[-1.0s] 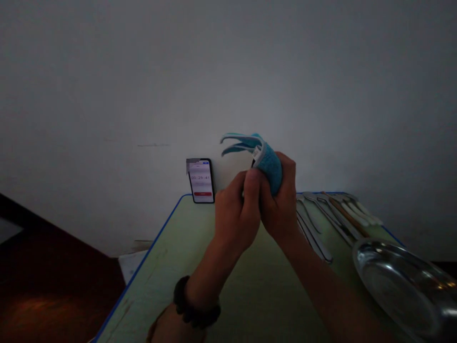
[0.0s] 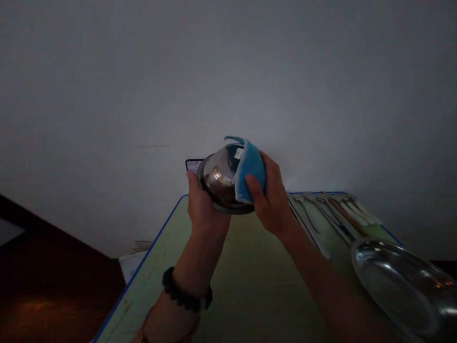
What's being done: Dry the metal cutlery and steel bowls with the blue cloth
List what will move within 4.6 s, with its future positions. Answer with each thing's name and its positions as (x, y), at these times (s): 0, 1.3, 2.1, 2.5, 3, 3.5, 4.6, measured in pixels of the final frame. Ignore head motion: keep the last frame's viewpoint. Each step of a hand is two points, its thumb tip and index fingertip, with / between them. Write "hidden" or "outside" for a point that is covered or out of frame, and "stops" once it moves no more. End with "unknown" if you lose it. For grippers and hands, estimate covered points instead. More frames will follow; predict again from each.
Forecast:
small steel bowl: (227, 179) (236, 157) (245, 174) (248, 182) (251, 198) (247, 176) (237, 199)
blue cloth: (249, 170) (262, 174) (292, 161) (293, 162) (277, 168) (278, 155) (247, 185)
left hand: (194, 169)/(218, 159) (241, 170)/(266, 174) (218, 163)/(219, 154) (228, 171)/(227, 168) (232, 179)/(236, 175) (234, 182)/(230, 175) (217, 158)/(239, 172)
right hand: (246, 181)/(258, 153) (258, 171)/(248, 157) (266, 173)/(261, 172) (269, 172)/(268, 170) (262, 177)/(256, 174) (266, 163)/(258, 156) (245, 186)/(245, 154)

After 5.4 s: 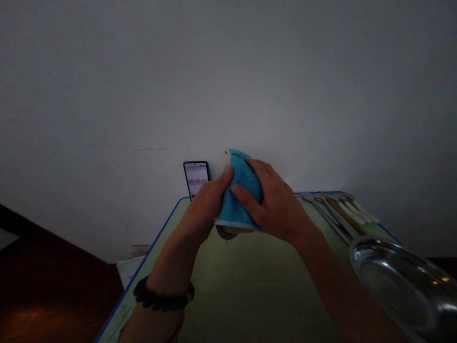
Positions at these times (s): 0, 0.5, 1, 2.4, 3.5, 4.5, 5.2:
small steel bowl: (232, 207) (232, 211) (239, 186) (225, 175) (222, 175) (213, 170) (288, 210)
blue cloth: (239, 191) (236, 190) (265, 176) (257, 167) (263, 165) (264, 247) (270, 263)
right hand: (237, 187)/(244, 158) (257, 168)/(250, 175) (267, 162)/(253, 163) (252, 177)/(258, 157) (247, 185)/(250, 167) (267, 267)/(264, 233) (334, 211)/(333, 225)

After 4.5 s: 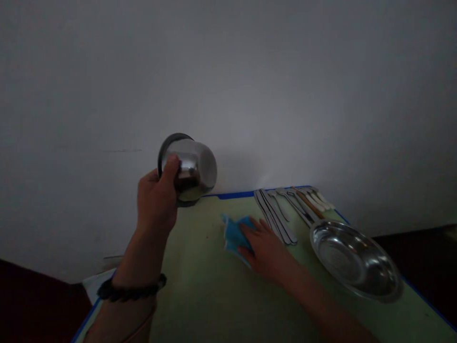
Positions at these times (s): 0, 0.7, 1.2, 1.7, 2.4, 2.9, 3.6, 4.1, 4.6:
small steel bowl: (188, 170) (258, 202) (341, 216) (354, 247) (360, 252) (348, 257) (336, 247) stops
blue cloth: (237, 235) (242, 247) stops
left hand: (183, 160)/(192, 177) (259, 234)/(270, 229) (325, 218)/(317, 222) (335, 238)/(324, 251) (343, 244)/(341, 263) (331, 245)/(330, 269) (320, 237)/(313, 259) (296, 214)/(286, 198) (295, 213)/(283, 197)
right hand: (238, 251)/(238, 224) (285, 197)/(285, 209) (378, 209)/(367, 215) (384, 232)/(366, 225) (388, 235)/(370, 233) (379, 241)/(362, 240) (363, 220)/(351, 222) (322, 200)/(320, 192) (321, 201)/(317, 192)

